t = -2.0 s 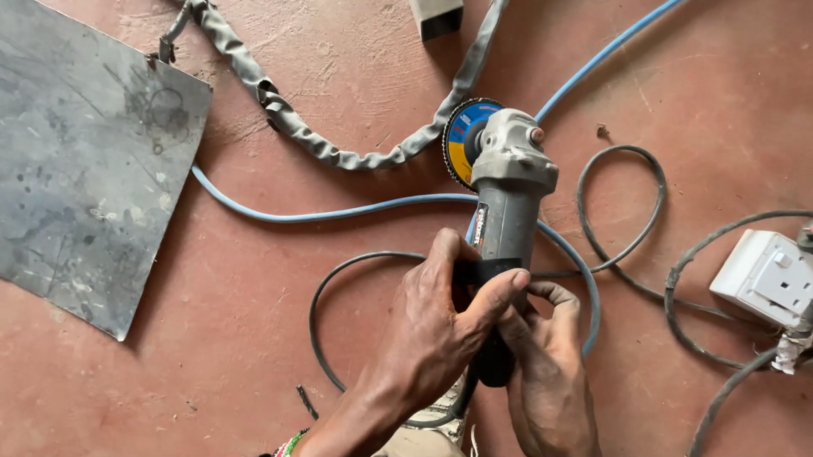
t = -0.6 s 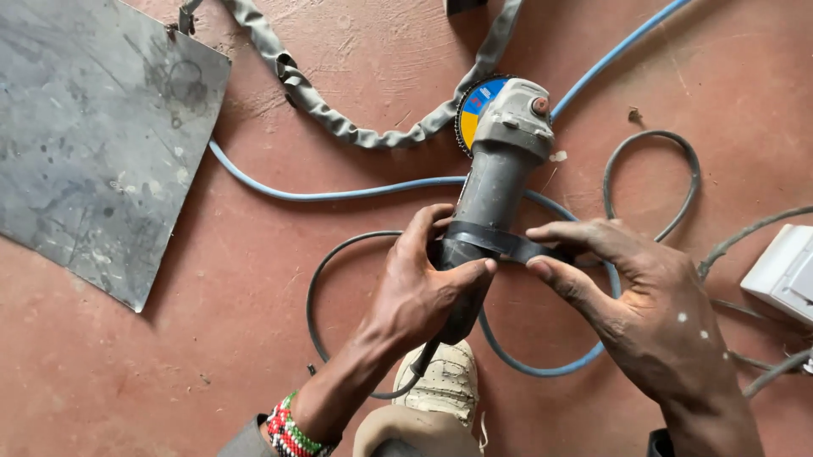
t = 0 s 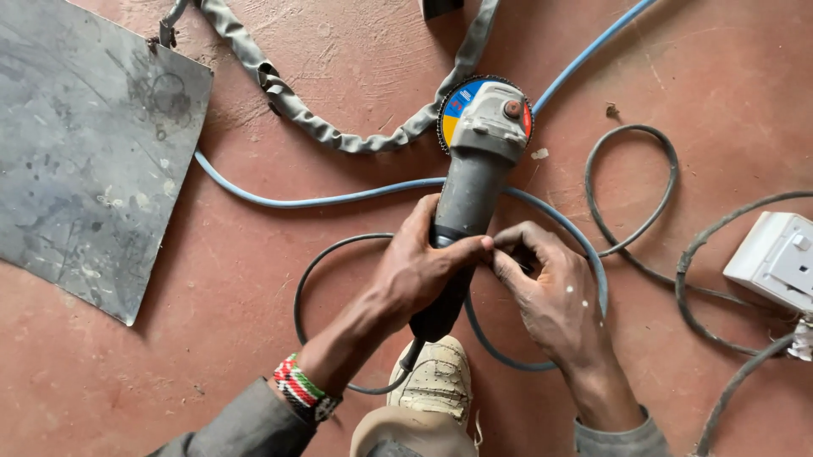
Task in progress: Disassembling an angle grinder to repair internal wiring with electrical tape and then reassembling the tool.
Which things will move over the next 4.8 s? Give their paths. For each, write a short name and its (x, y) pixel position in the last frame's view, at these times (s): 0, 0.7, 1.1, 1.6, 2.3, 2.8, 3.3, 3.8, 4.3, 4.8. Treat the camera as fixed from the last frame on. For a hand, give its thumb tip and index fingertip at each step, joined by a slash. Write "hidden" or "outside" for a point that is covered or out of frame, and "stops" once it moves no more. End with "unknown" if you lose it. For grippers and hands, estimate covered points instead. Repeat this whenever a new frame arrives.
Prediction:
grey angle grinder: (467, 203) (416, 211) (402, 214) (397, 206) (383, 194) (375, 197) (369, 191) (385, 232) (355, 263) (339, 254)
roll of black electrical tape: (521, 258) (479, 236) (459, 241) (447, 250) (421, 229) (427, 246) (414, 234) (453, 271) (423, 292) (423, 286)
left hand: (500, 244)/(472, 211) (392, 223)/(426, 232) (408, 240)/(416, 239) (391, 219)/(396, 225) (397, 206)/(391, 236) (361, 189)/(387, 219) (392, 206)/(375, 217) (362, 254)/(399, 262) (310, 286)/(352, 237) (343, 274)/(362, 268)
right hand: (485, 254)/(487, 243) (443, 249)/(450, 238) (425, 248)/(438, 245) (426, 243)/(432, 242) (390, 234)/(403, 223) (400, 232)/(413, 233) (388, 223)/(393, 232) (417, 278)/(426, 288) (382, 305)/(385, 299) (397, 299)/(397, 291)

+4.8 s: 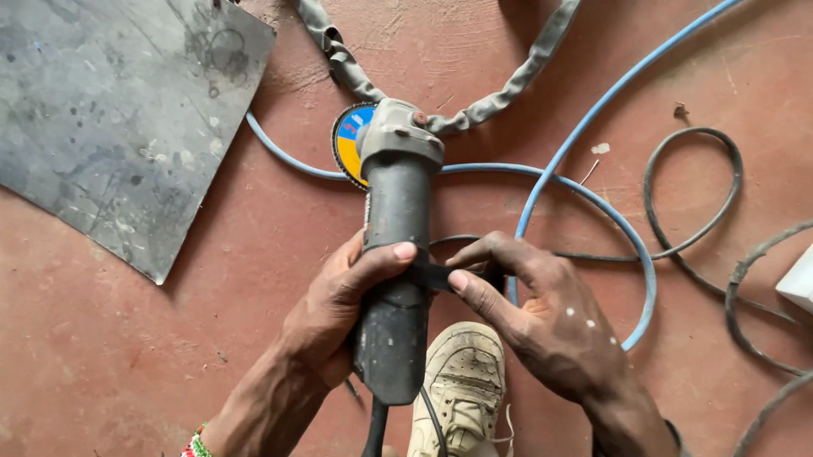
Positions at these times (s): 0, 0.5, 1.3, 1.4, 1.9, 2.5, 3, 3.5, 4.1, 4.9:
grey angle grinder: (398, 235) (377, 235) (333, 237) (333, 233) (312, 244) (309, 248) (312, 253) (318, 260) (298, 266) (269, 292)
roll of black electrical tape: (486, 275) (450, 264) (398, 267) (398, 258) (395, 251) (375, 270) (380, 253) (379, 288) (368, 278) (333, 308)
left hand: (404, 255)/(417, 251) (353, 254)/(382, 231) (311, 253)/(343, 251) (308, 250)/(336, 249) (317, 244)/(319, 261) (286, 264)/(322, 261) (302, 268)/(330, 262) (296, 285)/(323, 280) (298, 296)/(314, 278) (252, 323)/(289, 291)
right hand: (460, 286)/(456, 278) (416, 272)/(425, 272) (365, 260)/(388, 289) (357, 257)/(381, 282) (354, 246)/(395, 271) (334, 270)/(367, 287) (343, 264)/(377, 273) (347, 286)/(377, 309) (329, 290)/(344, 298) (290, 323)/(311, 325)

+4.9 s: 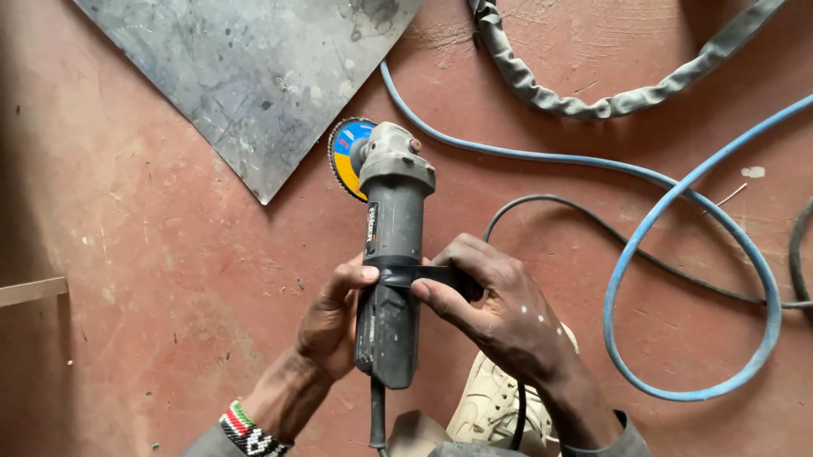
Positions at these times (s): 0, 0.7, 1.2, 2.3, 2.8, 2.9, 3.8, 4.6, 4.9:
grey angle grinder: (391, 248) (396, 248) (381, 250) (356, 258) (357, 264) (352, 265) (313, 273) (626, 351) hidden
roll of black electrical tape: (462, 282) (463, 282) (452, 269) (457, 268) (434, 274) (430, 275) (455, 189) (707, 232) (707, 232)
left hand: (374, 274)/(406, 252) (381, 283)/(413, 257) (379, 284)/(400, 270) (381, 310)/(403, 273) (386, 296)/(383, 269) (407, 292)/(391, 268) (381, 303)/(382, 266) (527, 290)/(531, 273) (655, 369)/(613, 291)
right hand: (421, 285)/(433, 293) (430, 287)/(438, 287) (417, 275)/(439, 285) (414, 285)/(435, 283) (402, 283)/(418, 282) (398, 289)/(416, 282) (440, 203)/(457, 203) (529, 352)/(554, 281) (691, 382)/(637, 301)

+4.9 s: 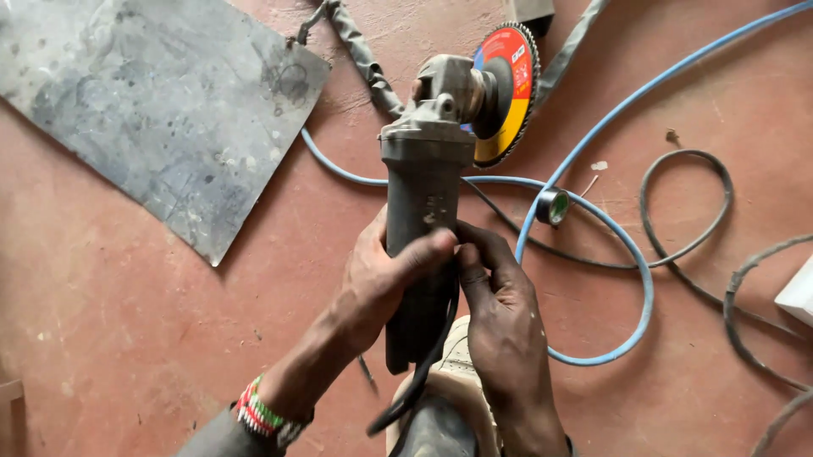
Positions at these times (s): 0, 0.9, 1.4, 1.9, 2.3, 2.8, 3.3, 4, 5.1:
grey angle grinder: (424, 203) (665, 275) hidden outside outside outside outside stops
white socket box with cream cable: (798, 294) (798, 294) (798, 294) (798, 294) (798, 294) (798, 294) (798, 294) outside (586, 32)
black power cord with plug: (734, 286) (734, 286) (734, 286) (734, 286) (734, 286) (734, 286) outside hidden outside
left hand: (442, 247)/(439, 227) (522, 393)/(518, 325) (546, 431)/(595, 391) outside (592, 348)/(622, 330) outside (789, 434)/outside outside (549, 33)/(547, 27)
right hand: (465, 251)/(445, 224) (634, 275)/(615, 235) outside outside outside outside outside outside outside

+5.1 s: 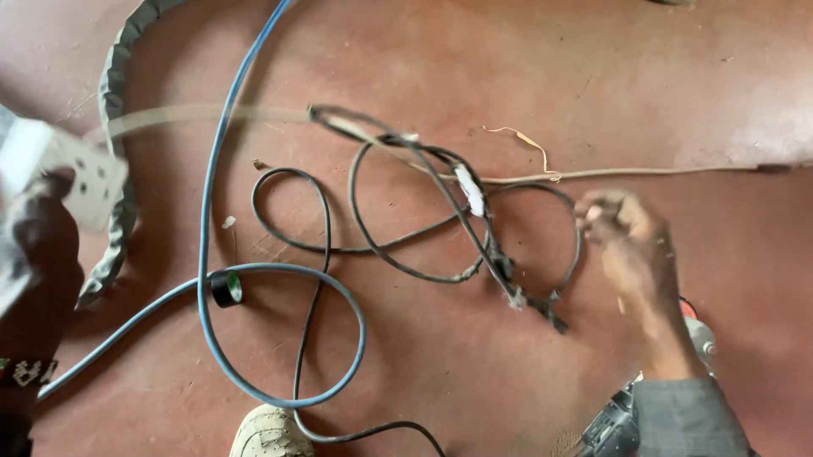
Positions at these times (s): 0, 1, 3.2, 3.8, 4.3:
white socket box with cream cable: (63, 175) (242, 247) stops
black power cord with plug: (464, 216) (459, 228) (482, 263) (454, 269) (467, 283)
left hand: (60, 182)/(58, 177) (433, 196)/(419, 202) (314, 217)/(298, 241) (369, 237)/(358, 228) (404, 258)/(407, 238)
right hand: (592, 220)/(583, 206) (522, 312)/(505, 285) (632, 262)/(627, 251) (390, 298)/(420, 271) (428, 331)/(425, 296)

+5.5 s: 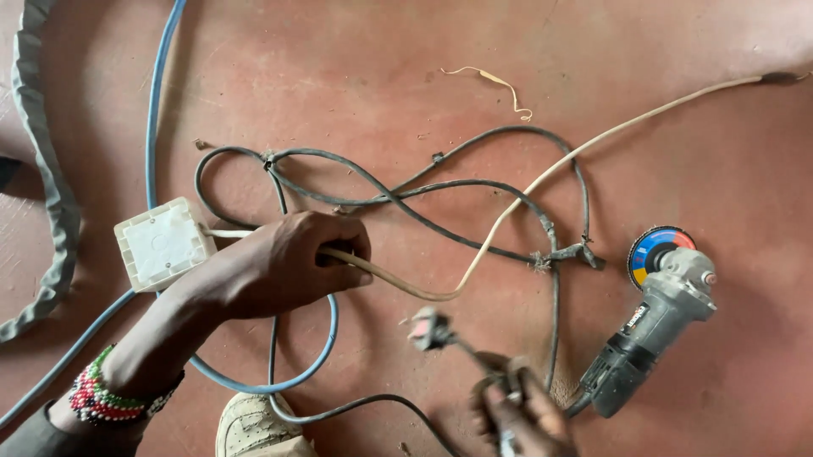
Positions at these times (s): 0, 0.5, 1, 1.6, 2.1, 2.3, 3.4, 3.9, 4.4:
white socket box with cream cable: (163, 245) (163, 245) (163, 245) (163, 245) (163, 245) (163, 245) (163, 245) (166, 222) (36, 218)
black power cord with plug: (483, 235) (541, 244) (544, 249) (580, 260) (474, 239) (474, 243) (420, 310) (387, 318) (346, 329)
left hand: (354, 279)/(352, 276) (462, 280)/(477, 262) (536, 282)/(548, 273) (600, 200)/(601, 200) (396, 119)/(396, 127) (361, 124)/(364, 128) (411, 281)/(405, 256) (368, 233)/(380, 214) (64, 246)/(78, 246)
right hand: (502, 397)/(490, 362) (811, 414)/(777, 322) (609, 323)/(600, 301) (681, 290)/(656, 254) (698, 379)/(693, 362) (725, 377)/(710, 324) (413, 333)/(413, 304) unknown

